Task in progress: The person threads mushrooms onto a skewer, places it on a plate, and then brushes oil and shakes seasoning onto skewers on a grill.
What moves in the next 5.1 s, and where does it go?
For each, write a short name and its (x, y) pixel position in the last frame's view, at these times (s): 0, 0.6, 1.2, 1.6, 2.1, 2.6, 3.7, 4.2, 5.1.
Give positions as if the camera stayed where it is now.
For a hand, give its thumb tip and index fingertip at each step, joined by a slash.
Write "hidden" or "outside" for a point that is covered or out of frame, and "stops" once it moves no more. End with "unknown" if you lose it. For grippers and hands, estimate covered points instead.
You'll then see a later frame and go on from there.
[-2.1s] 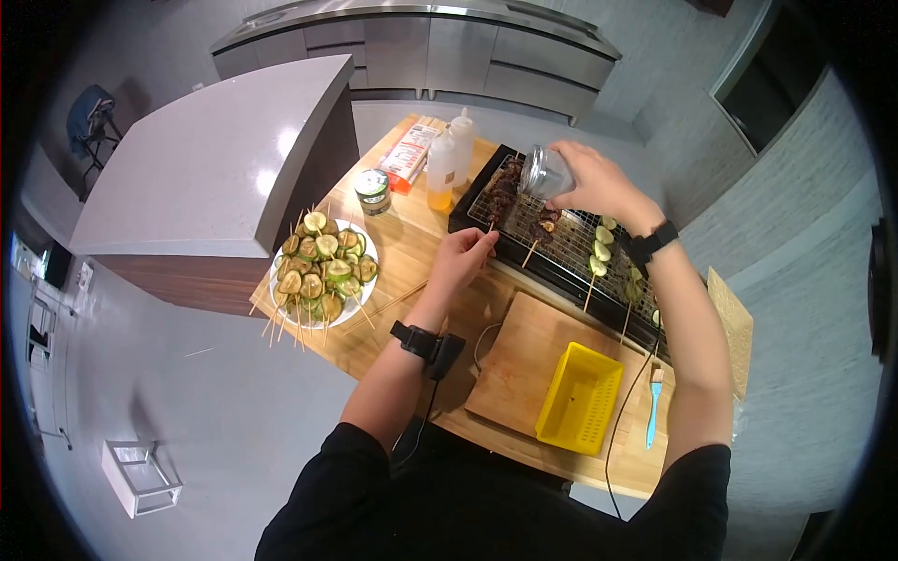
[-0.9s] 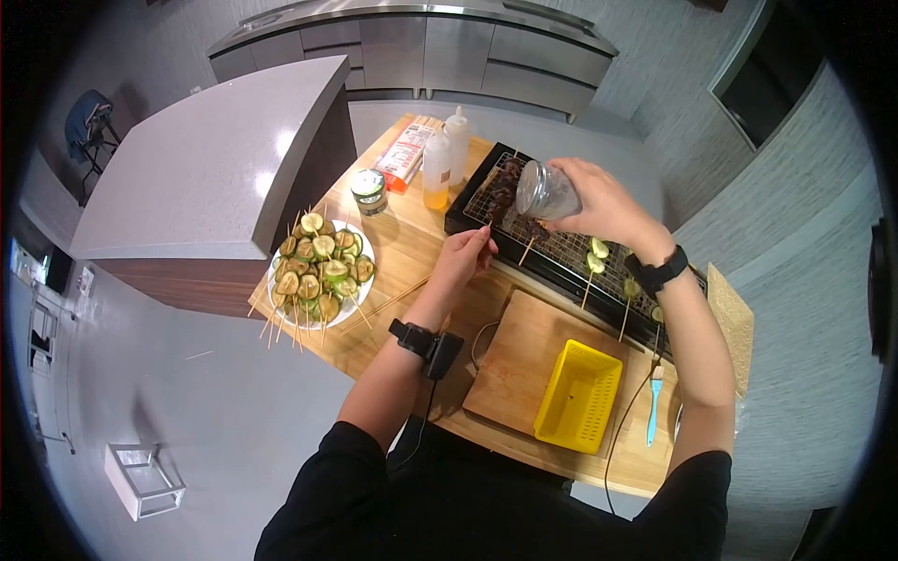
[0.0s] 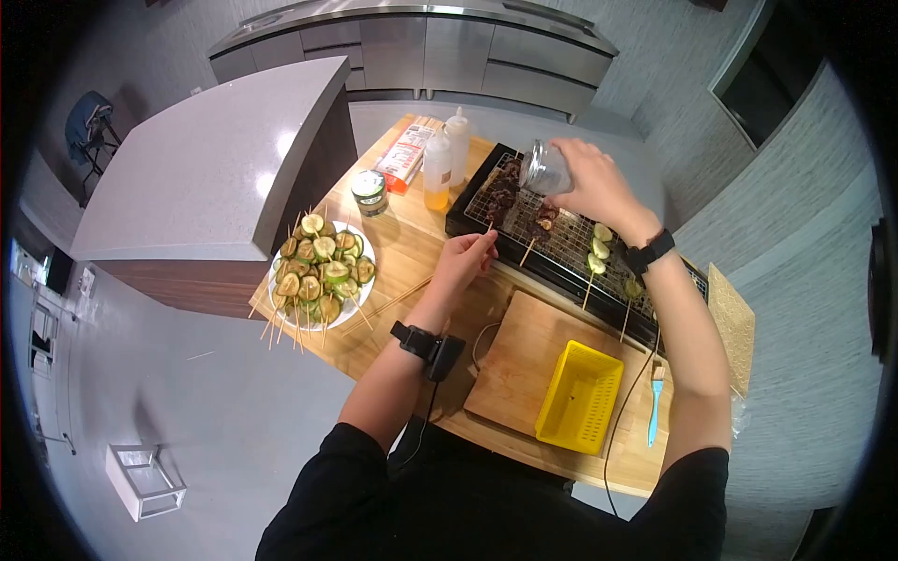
clear seasoning shaker with metal lid: (546, 168) (545, 187) (590, 217) (599, 211) (596, 205) (598, 207) (588, 219) (594, 208) (593, 205)
left hand: (494, 230)/(494, 256) (497, 232)/(497, 260) (535, 259)/(533, 282) (538, 257)/(538, 286) (545, 262)/(538, 282) (540, 258)/(535, 281) (539, 256)/(533, 284) (543, 260)/(533, 285) (547, 269)/(536, 291)
right hand: (556, 199)/(555, 147) (553, 219)/(553, 163) (596, 250)/(598, 191) (602, 248)/(608, 188) (595, 240)/(604, 182) (600, 238)/(610, 182) (592, 251)/(598, 194) (596, 242)/(604, 186) (593, 236)/(603, 183)

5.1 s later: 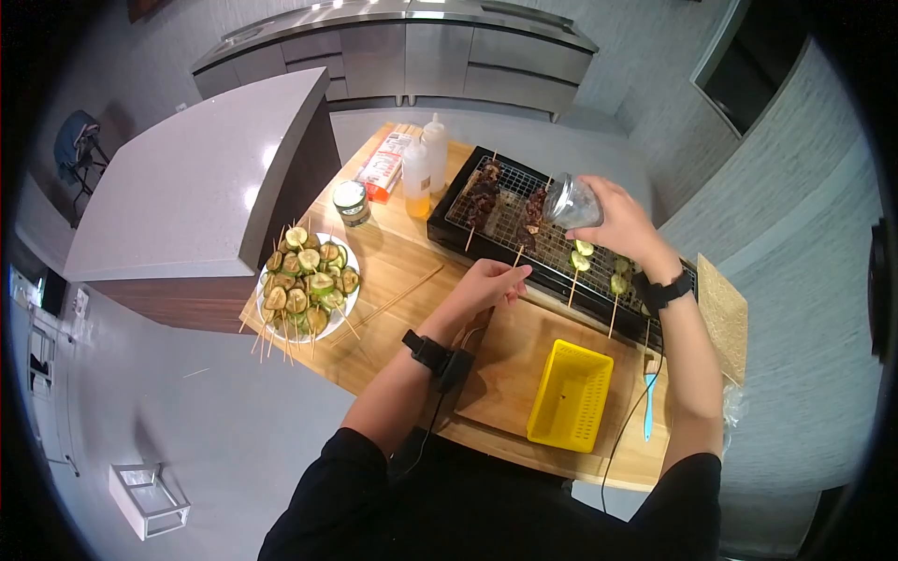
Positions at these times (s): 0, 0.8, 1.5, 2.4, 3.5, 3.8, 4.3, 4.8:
clear seasoning shaker with metal lid: (572, 202) (624, 267) (628, 217) (638, 241) (624, 227) (629, 237) (629, 259) (672, 272)
left hand: (530, 269)/(521, 292) (583, 297)/(574, 315) (582, 295)/(571, 310) (576, 291)/(571, 311) (579, 293)/(569, 312) (577, 293)/(567, 312) (577, 294)/(566, 311) (582, 301)/(553, 327)
right hand: (574, 234)/(582, 180) (626, 299)/(636, 242) (625, 248)/(635, 197) (637, 273)/(650, 221) (623, 251)/(637, 204) (627, 266)/(638, 215) (629, 295)/(640, 237) (667, 304)/(684, 253)

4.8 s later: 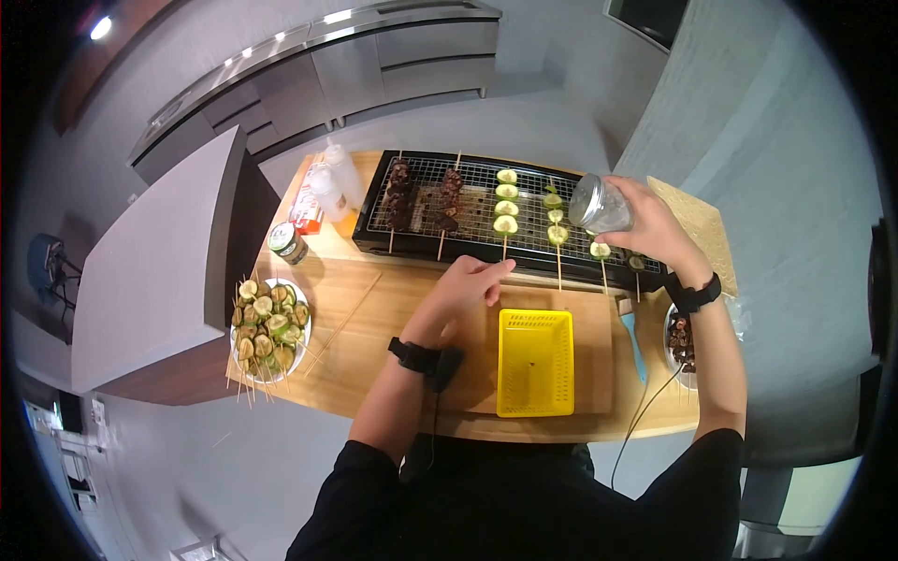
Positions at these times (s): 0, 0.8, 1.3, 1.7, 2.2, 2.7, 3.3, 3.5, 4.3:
clear seasoning shaker with metal lid: (599, 205) (599, 193) (609, 190) (627, 209) (609, 209) (608, 191) (648, 225) (643, 219) (654, 201)
zucchini slice skewer: (554, 215) (561, 215) (560, 210) (565, 200) (558, 208) stops
zucchini slice skewer: (599, 244) (599, 244) (599, 244) (599, 244) (599, 244) (599, 244) (599, 244) (599, 223) (604, 214)
left hand: (513, 264)/(493, 298) (578, 268)/(567, 272) (571, 265)/(571, 262) (577, 267)/(577, 264) (576, 274)/(576, 274) (575, 290)/(575, 295) (627, 308)/(624, 300) (626, 292)/(624, 286) (622, 277)/(625, 274)
right hand: (605, 240)/(607, 181) (607, 221)/(605, 170) (614, 221)/(616, 167) (630, 241)/(635, 183) (614, 244)/(615, 186) (612, 224)/(615, 169) (649, 261)/(651, 205) (646, 250)/(650, 197) (653, 232)/(663, 182)

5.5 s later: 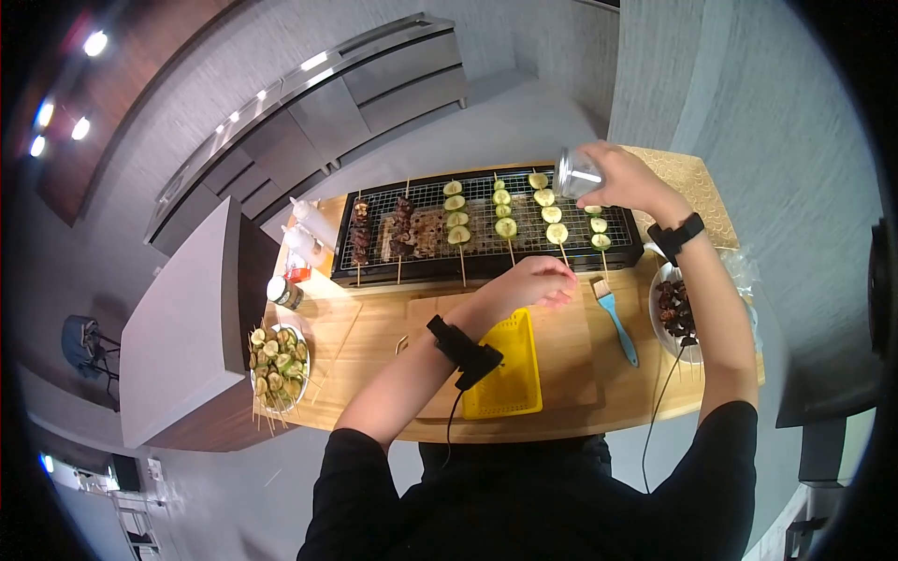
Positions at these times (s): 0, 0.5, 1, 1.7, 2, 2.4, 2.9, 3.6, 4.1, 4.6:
clear seasoning shaker with metal lid: (579, 174) (626, 196) (630, 219) (626, 177) (645, 189) (632, 214) (625, 198) (626, 190) (577, 196) (350, 263)
left hand: (570, 280)/(573, 283) (600, 294)/(605, 292) (621, 277)/(627, 275) (617, 256)/(623, 252) (617, 265)/(625, 260) (616, 270)/(623, 265) (621, 271)/(626, 269) (605, 293)/(613, 298) (401, 285)/(402, 301) (321, 304)/(329, 300)
right hand: (589, 203)/(581, 151) (634, 230)/(631, 172) (646, 252)/(637, 195) (636, 208)/(635, 152) (653, 222)/(654, 164) (646, 245)/(640, 187) (636, 229)/(632, 174) (636, 222)/(633, 169) (569, 236)/(567, 169) (347, 305)/(331, 241)

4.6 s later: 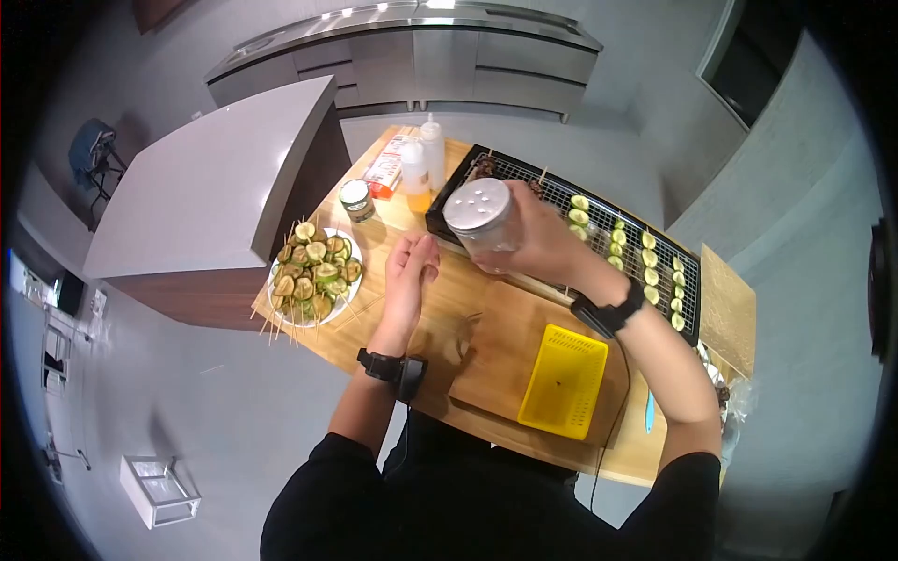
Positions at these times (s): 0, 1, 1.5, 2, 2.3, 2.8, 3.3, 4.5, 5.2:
clear seasoning shaker with metal lid: (483, 217) (391, 209) (389, 214) stops
zucchini slice skewer: (578, 216) (578, 216) (578, 216) (578, 216) (578, 216) (578, 228) (579, 228) (309, 230) (306, 258)
zucchini slice skewer: (678, 293) (678, 293) (678, 293) (678, 293) (678, 293) (679, 294) (681, 293) (362, 228) (333, 254)
left hand: (423, 239)/(432, 240) (409, 223)/(362, 198) (408, 230)/(368, 205) (407, 228)/(363, 203) (508, 265)/(510, 259) (566, 292)/(566, 296) (578, 286)/(574, 300) (333, 314)/(342, 331) (315, 322)/(319, 338)
right hand: (481, 262)/(494, 188) (385, 230)/(395, 183) (390, 230)/(395, 193) (537, 252)/(534, 218) (696, 302)/(693, 292) (679, 351)/(677, 362) (679, 347)/(671, 354) (421, 326)/(416, 341) (347, 311)/(350, 319)

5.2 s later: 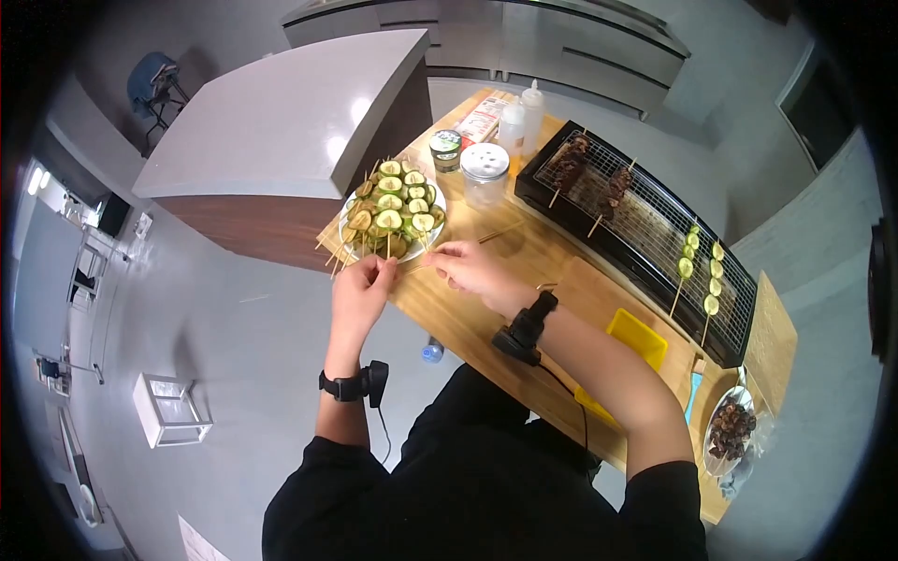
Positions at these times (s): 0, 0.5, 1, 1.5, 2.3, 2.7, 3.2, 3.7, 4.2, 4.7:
zucchini slice skewer: (689, 251) (689, 251) (689, 251) (689, 251) (697, 249) (674, 219) (406, 184) (383, 195) (383, 193) (395, 195)
zucchini slice skewer: (714, 279) (714, 279) (714, 279) (719, 281) (734, 287) (741, 265) (513, 184) (420, 191) (416, 190) (424, 192)
yellow plastic basket: (624, 358) (645, 389) (654, 380) (625, 365) stops
left hand: (390, 260)/(389, 278) (494, 282)/(491, 289) (656, 349)/(670, 327) (633, 327)/(649, 298) (688, 308)/(690, 302) (645, 304)/(652, 296) (423, 286)/(430, 264) (396, 271)/(399, 253) (396, 270)/(397, 261) (516, 236)/(525, 229)
right hand: (426, 255)/(425, 265) (619, 304)/(600, 296) (722, 366)/(721, 360) (705, 347)/(694, 349) (721, 340)/(715, 349) (714, 335)/(706, 346) (541, 287)/(536, 306) (425, 251)/(420, 265) (424, 274)/(424, 282) (588, 232)/(582, 238)

